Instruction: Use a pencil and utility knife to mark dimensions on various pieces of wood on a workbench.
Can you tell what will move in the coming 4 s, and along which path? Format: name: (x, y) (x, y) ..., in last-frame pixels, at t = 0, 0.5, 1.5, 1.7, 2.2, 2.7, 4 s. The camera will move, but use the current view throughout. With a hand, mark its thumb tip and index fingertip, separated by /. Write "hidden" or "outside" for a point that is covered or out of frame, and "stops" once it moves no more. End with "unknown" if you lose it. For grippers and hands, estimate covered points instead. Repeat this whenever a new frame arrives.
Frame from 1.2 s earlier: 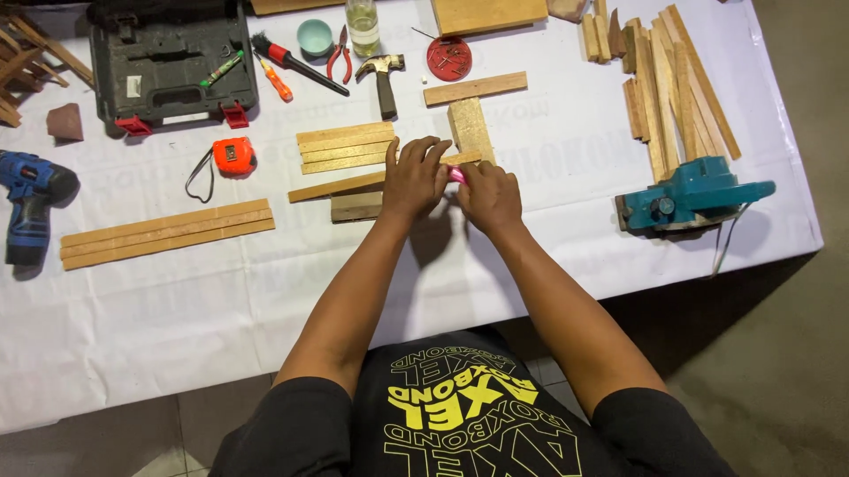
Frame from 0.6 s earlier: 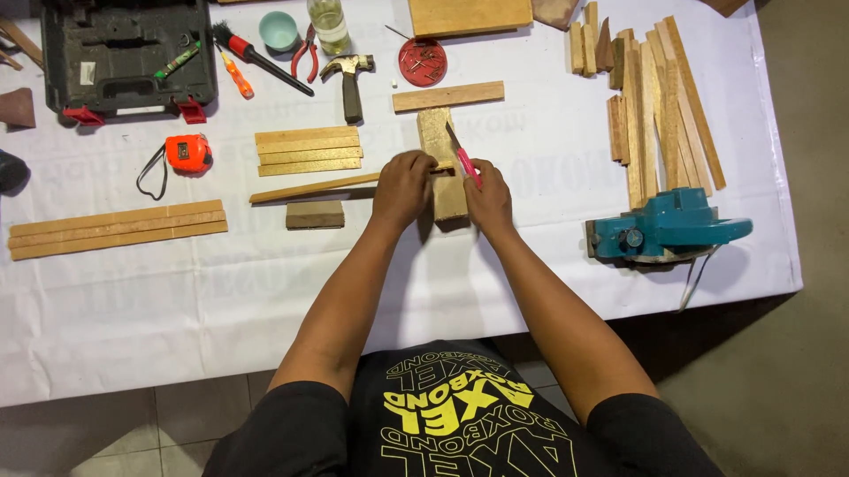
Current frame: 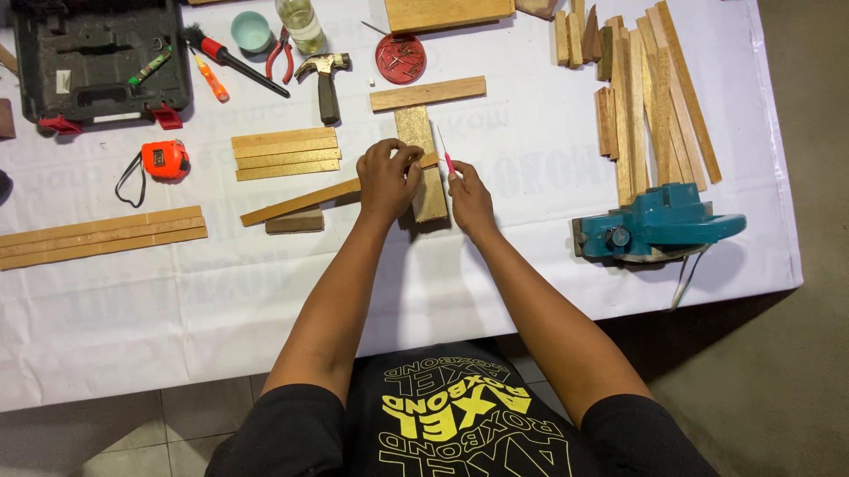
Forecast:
pink utility knife: (447, 159) (448, 172) (449, 177) (448, 174) stops
left hand: (418, 166)/(418, 153) (437, 154)/(431, 153) stops

